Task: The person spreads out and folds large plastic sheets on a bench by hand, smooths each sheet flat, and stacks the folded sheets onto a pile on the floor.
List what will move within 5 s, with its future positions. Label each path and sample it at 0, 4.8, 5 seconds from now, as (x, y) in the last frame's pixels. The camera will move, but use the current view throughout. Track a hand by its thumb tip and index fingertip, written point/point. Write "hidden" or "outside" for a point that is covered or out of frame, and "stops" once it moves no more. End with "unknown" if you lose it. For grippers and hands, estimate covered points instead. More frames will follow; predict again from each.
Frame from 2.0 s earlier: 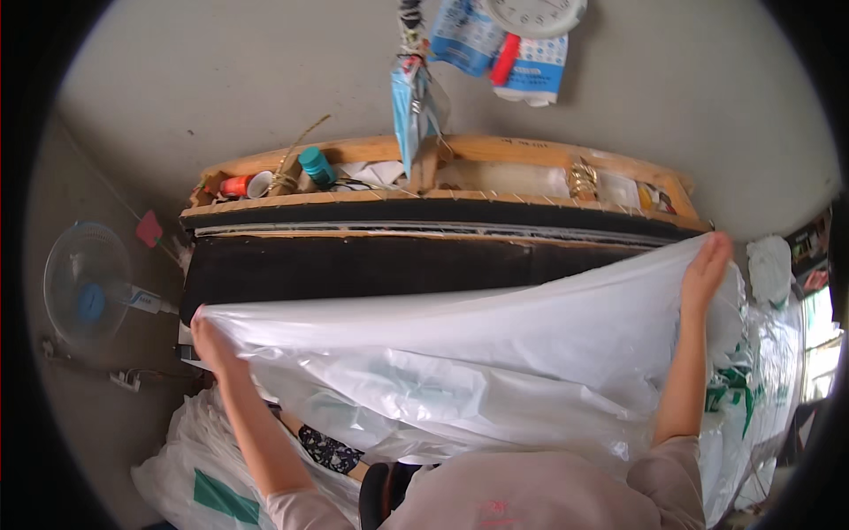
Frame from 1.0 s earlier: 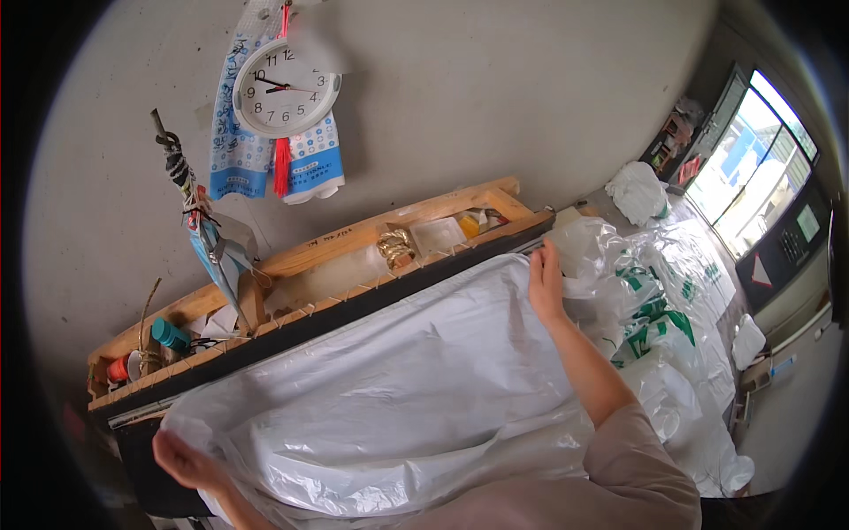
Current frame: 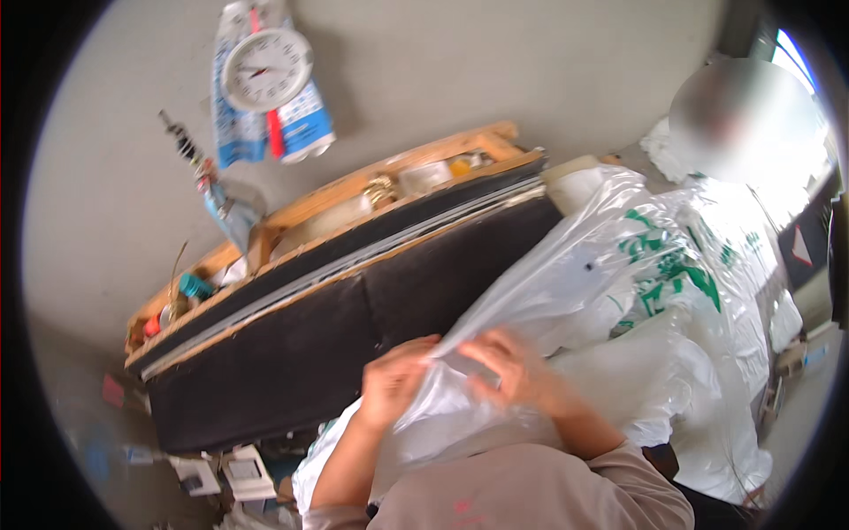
large white plastic sheet with green print: (491, 358) (442, 394) (316, 409)
right hand: (492, 361)/(478, 337) (493, 272)/(493, 266) (561, 187)/(563, 181)

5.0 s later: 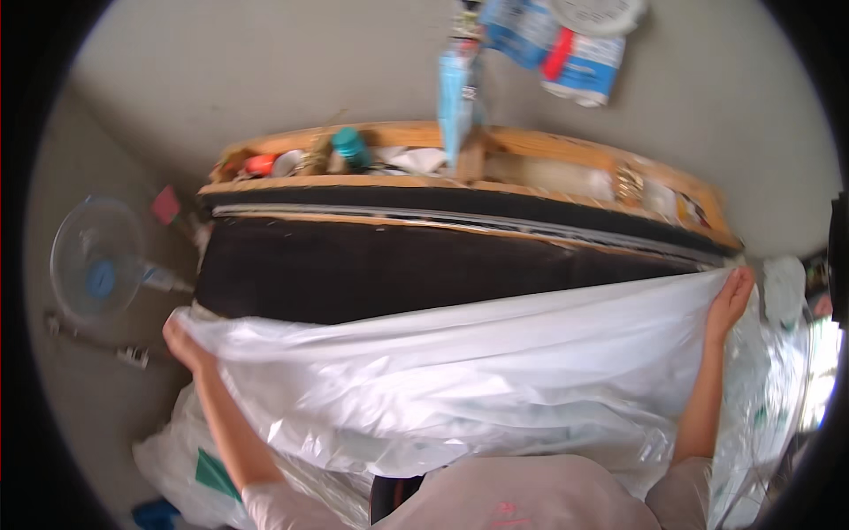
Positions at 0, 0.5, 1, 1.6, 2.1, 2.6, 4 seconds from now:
large white plastic sheet with green print: (464, 378) (471, 325) (513, 317) (565, 368) (606, 386) (604, 407) (578, 394)
left hand: (177, 319)/(179, 313) (257, 225)/(249, 225) (244, 227)/(235, 225) (302, 320)/(295, 332) (512, 346)/(513, 343) (371, 359)/(368, 358) (351, 380)/(352, 368)
right hand: (732, 283)/(733, 277) (717, 271)/(717, 269) (719, 254)/(713, 266) (698, 316)/(713, 304) (687, 323)/(700, 307) (637, 388)/(664, 362) (688, 298)/(689, 293)

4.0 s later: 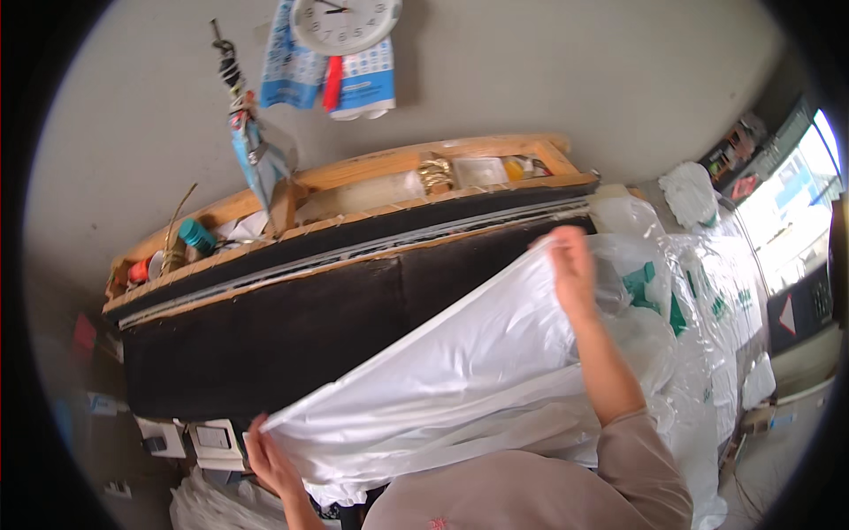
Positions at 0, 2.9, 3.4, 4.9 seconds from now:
large white plastic sheet with green print: (458, 384) (490, 419) (466, 387) (367, 383)
left hand: (261, 432)/(260, 421) (112, 380)/(93, 352) (193, 369)/(190, 359) (186, 343)/(192, 355)
right hand: (550, 250)/(551, 244) (621, 356)/(624, 334) (606, 317)/(610, 316) (476, 400)/(475, 384)

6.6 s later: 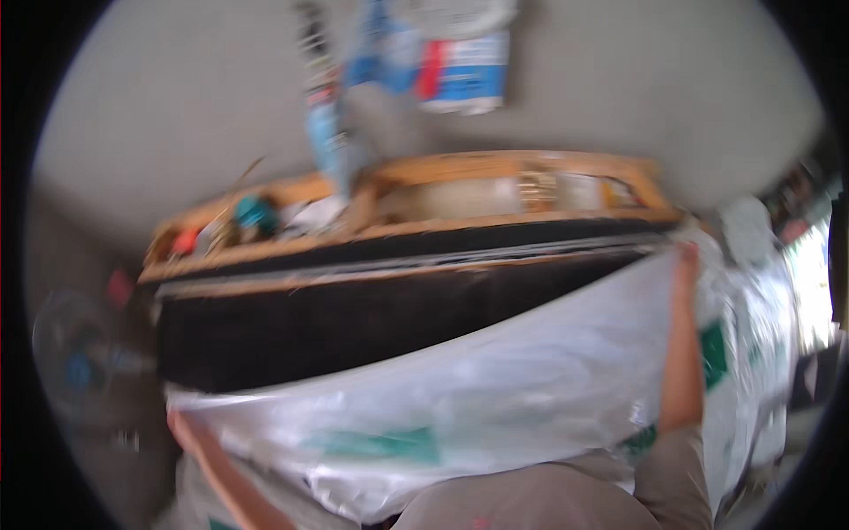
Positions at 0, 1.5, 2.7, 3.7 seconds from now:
large white plastic sheet with green print: (458, 404) (486, 394) (364, 480) (368, 501)
left hand: (128, 394)/(127, 385) (139, 422)/(138, 404) (366, 529)/(358, 514) outside
right hand: (661, 245)/(663, 243) (629, 284)/(642, 259) (402, 475)/(377, 474) (350, 458)/(351, 440)

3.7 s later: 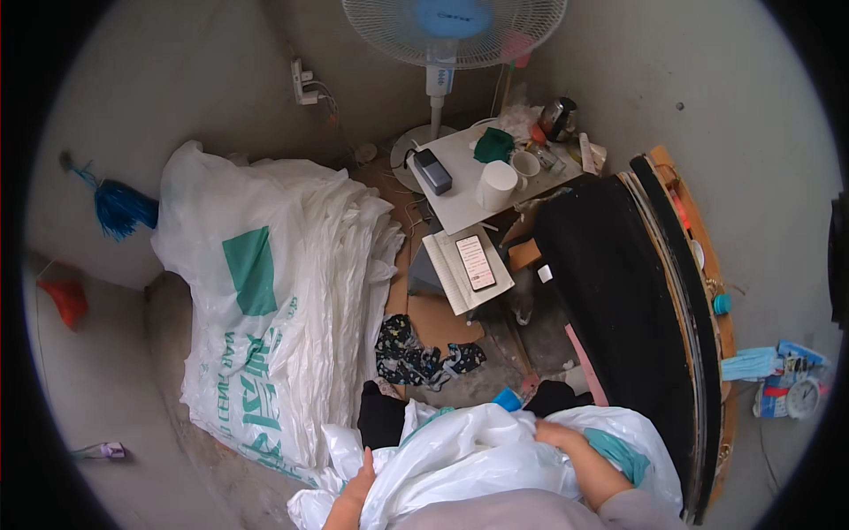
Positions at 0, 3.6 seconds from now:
large white plastic sheet with green print: (484, 457) (162, 425)
right hand: (529, 431)/(533, 418) (164, 84)/(168, 79)

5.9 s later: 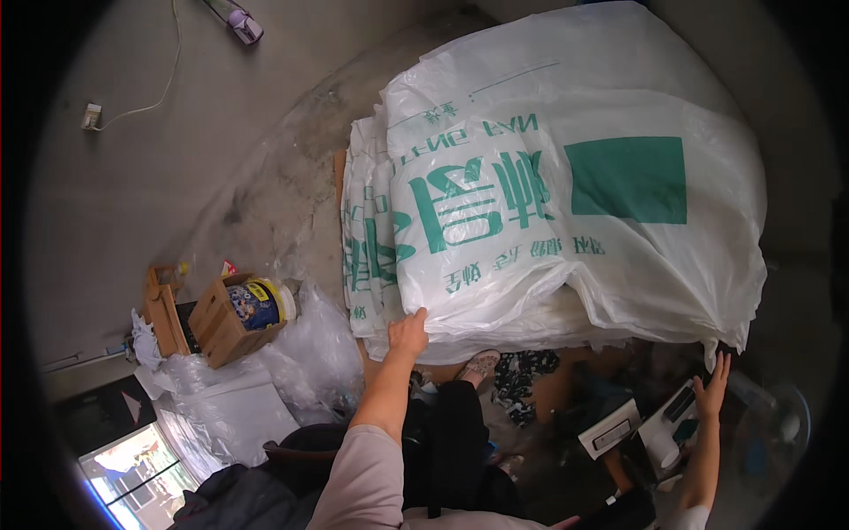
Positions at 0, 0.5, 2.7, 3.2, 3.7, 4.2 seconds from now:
large white plastic sheet with green print: (570, 185) (585, 205) hidden hidden hidden hidden
left hand: (419, 331)/(420, 315) (447, 486)/(425, 466) outside outside outside outside
right hand: (699, 381)/(721, 352) (506, 524)/(512, 518) outside outside outside outside

